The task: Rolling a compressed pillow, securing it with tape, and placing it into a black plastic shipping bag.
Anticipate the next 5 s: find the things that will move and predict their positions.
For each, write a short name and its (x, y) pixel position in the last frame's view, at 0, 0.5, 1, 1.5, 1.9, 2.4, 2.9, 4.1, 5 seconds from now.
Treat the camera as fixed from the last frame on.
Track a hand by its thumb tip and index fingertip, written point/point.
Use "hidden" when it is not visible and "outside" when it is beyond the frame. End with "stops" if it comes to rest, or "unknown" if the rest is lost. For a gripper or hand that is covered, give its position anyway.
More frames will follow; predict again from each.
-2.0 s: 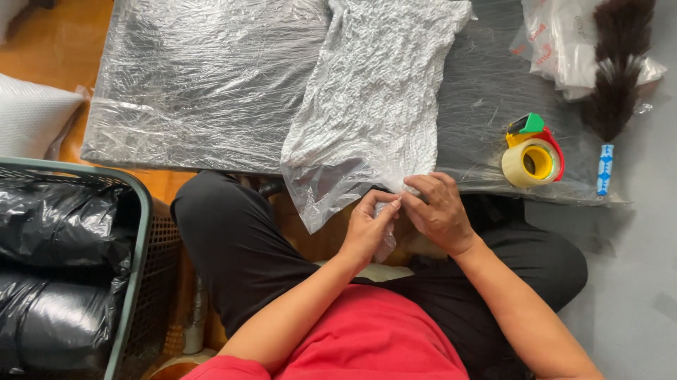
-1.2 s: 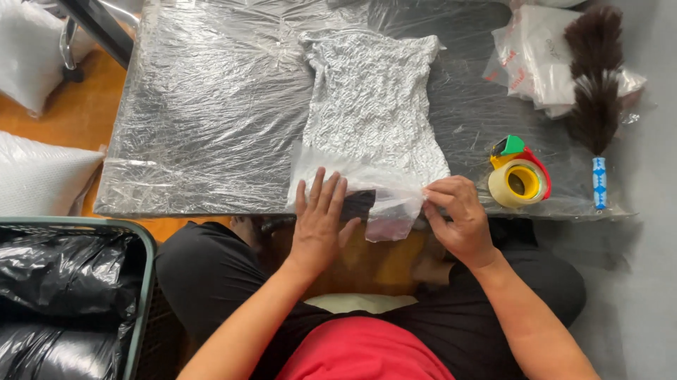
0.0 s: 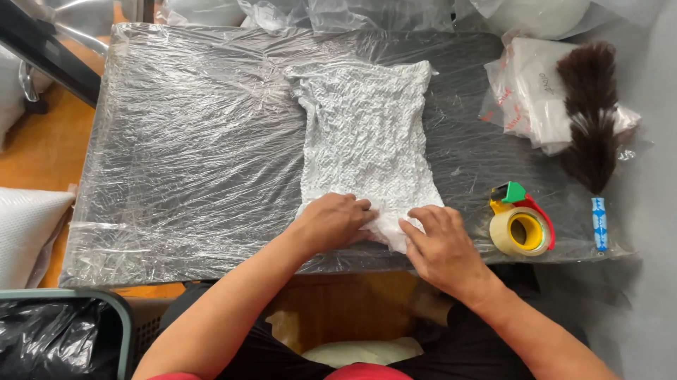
white compressed pillow in clear plastic: (366, 150) (370, 148) (361, 209) (373, 205) (373, 196) (369, 189) (369, 177) (376, 155) (383, 132)
left hand: (370, 238)/(360, 220) (374, 223)/(369, 213) (377, 271)/(373, 256) (381, 304)/(395, 242) (372, 268)/(374, 229) (373, 260)/(368, 218) (383, 237)/(371, 188) (383, 198)/(370, 152) (379, 94)/(365, 103)
right hand: (406, 237)/(399, 221) (389, 229)/(388, 207) (397, 287)/(399, 255) (406, 256)/(402, 237) (398, 255)/(402, 220) (381, 264)/(394, 212) (395, 243)/(397, 198) (381, 184)/(393, 141) (396, 88)/(390, 95)

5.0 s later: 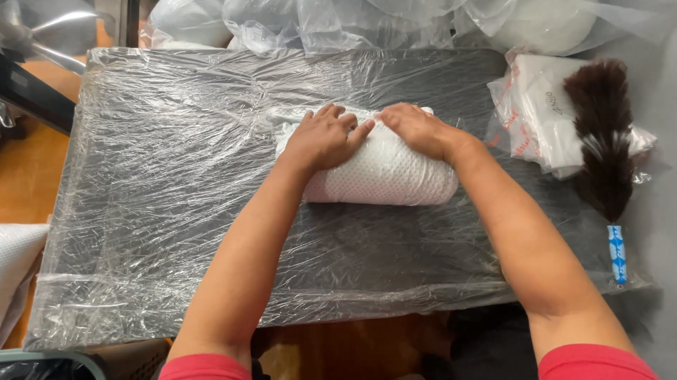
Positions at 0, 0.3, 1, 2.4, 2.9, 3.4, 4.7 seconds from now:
white compressed pillow in clear plastic: (376, 164) (380, 150) (377, 148) (375, 226) (388, 238) (398, 239) (404, 241)
left hand: (369, 124)/(354, 131) (381, 102)/(353, 107) (378, 104)/(350, 114) (360, 273)/(352, 200) (373, 284)/(367, 231) (373, 281)/(402, 238) (398, 272)/(418, 254)
right hand: (387, 116)/(381, 121) (373, 104)/(379, 111) (374, 110)/(386, 115) (373, 268)/(400, 208) (397, 284)/(414, 237) (407, 287)/(426, 253) (418, 285)/(456, 258)

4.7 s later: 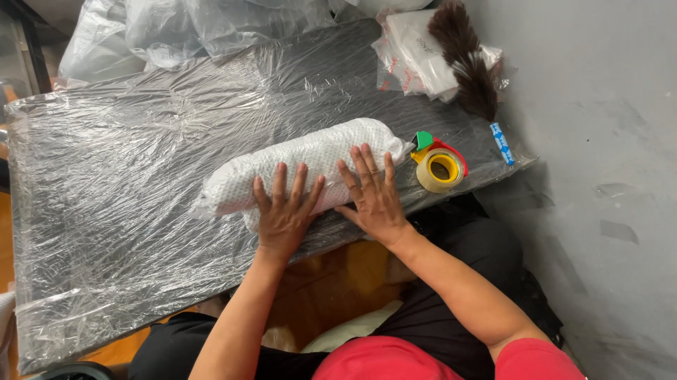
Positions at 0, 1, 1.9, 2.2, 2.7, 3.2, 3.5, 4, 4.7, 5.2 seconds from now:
white compressed pillow in clear plastic: (309, 171) (312, 167) (318, 167) (303, 174) (301, 172) (302, 173) (303, 173) (308, 168) (312, 162) (315, 158)
red and yellow tape dispenser: (439, 164) (444, 157) (429, 137) (365, 139) (339, 149) (332, 156) (329, 158) (322, 153) (323, 155) (332, 171)
left hand: (321, 204)/(322, 178) (319, 197)/(323, 176) (310, 193)/(328, 170) (316, 190)/(328, 168) (316, 187)/(325, 167) (317, 184)/(325, 166) (316, 186)/(324, 168) (318, 186)/(308, 160) (321, 175)/(309, 151) (323, 172)/(308, 148)
right hand: (333, 202)/(337, 161) (454, 158)/(464, 155) (447, 131)/(448, 109) (355, 131)/(383, 116) (327, 147)/(363, 118) (316, 156)/(351, 122) (315, 156)/(340, 121) (305, 153)/(333, 118) (311, 167)/(334, 130) (322, 195)/(343, 152)

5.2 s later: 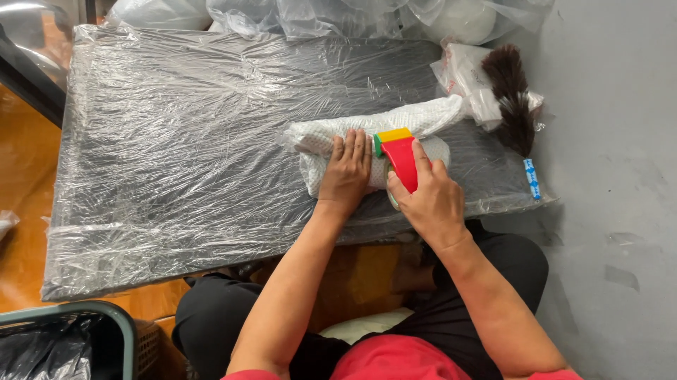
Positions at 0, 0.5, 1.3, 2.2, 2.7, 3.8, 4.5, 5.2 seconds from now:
white compressed pillow in clear plastic: (370, 146) (375, 152) (384, 165) (380, 173) (383, 173) (373, 160) (367, 162) (363, 161)
red and yellow tape dispenser: (398, 158) (409, 202) (405, 250) (394, 252) (395, 247) (479, 152) (476, 161) (476, 161)
left hand: (373, 161)/(369, 136) (372, 185)/(368, 139) (376, 182)/(378, 158) (392, 218)/(372, 177) (389, 214)/(372, 179) (385, 198)/(355, 146) (379, 199)/(354, 151) (377, 198)/(353, 147)
right hand: (392, 176)/(416, 143) (403, 226)/(427, 189) (401, 271)/(421, 237) (392, 271)/(408, 237) (393, 257)/(404, 226) (473, 170)/(487, 141) (380, 90)/(382, 75) (346, 100)/(359, 77)

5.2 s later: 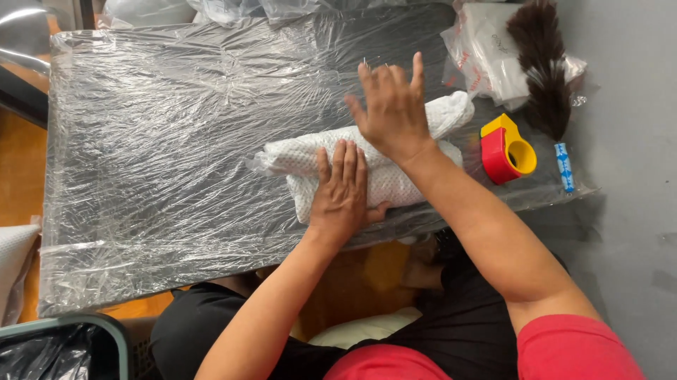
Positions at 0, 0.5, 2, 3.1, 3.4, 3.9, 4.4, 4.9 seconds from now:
white compressed pillow in clear plastic: (370, 164) (399, 161) (407, 149) (442, 172) (457, 171) (349, 210) stops
black plastic shipping bag: hidden hidden hidden (470, 302) (466, 301) (542, 306) (487, 122) (345, 153)
left hand: (387, 205)/(357, 150) (390, 208)/(353, 143) (374, 212)/(361, 129) (383, 175)/(356, 116) (383, 161)/(373, 112) (371, 162)/(358, 122) (373, 182)/(362, 113) (281, 141)/(289, 141)
right hand: (348, 96)/(363, 66) (390, 132)/(404, 98) (397, 133)/(415, 102) (500, 329)/(503, 329) (459, 328)/(469, 336) (566, 305)/(566, 294) (404, 222)/(409, 214) (342, 251)/(341, 209)

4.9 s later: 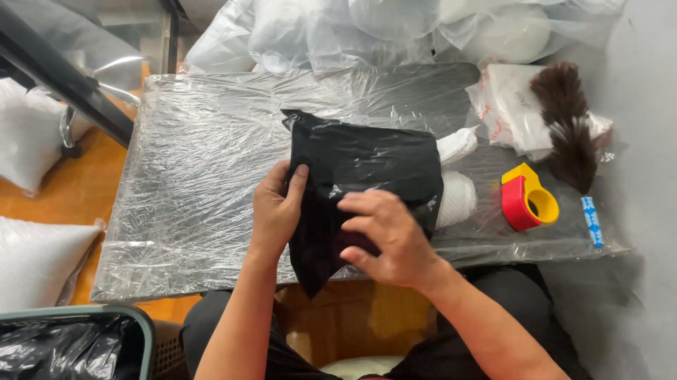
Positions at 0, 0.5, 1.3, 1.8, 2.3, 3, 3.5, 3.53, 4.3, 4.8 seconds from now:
white compressed pillow in clear plastic: (444, 185) (444, 185) (444, 185) (444, 185) (444, 185) (444, 185) (444, 185) (444, 185) (384, 188) (386, 271)
black plastic shipping bag: (360, 185) (359, 276) (340, 228) (249, 157) (227, 159) (199, 142) (230, 143) (233, 144) (263, 154) (292, 151)
left hand: (302, 168)/(309, 169) (306, 218)/(319, 220) (361, 233)/(328, 228) (225, 207)/(232, 187) (150, 191)/(171, 178) (184, 178)/(82, 177) (166, 176)/(153, 174) (165, 176)/(154, 175) (207, 165)/(201, 165) (228, 150)/(232, 159)
right hand: (339, 261)/(343, 227) (402, 212)/(386, 184) (371, 179)/(373, 185) (242, 225)/(254, 219) (252, 166)/(244, 118) (214, 100)/(184, 106) (221, 172)/(209, 79) (247, 171)/(243, 74) (372, 237)/(355, 159) (417, 310)/(379, 211)

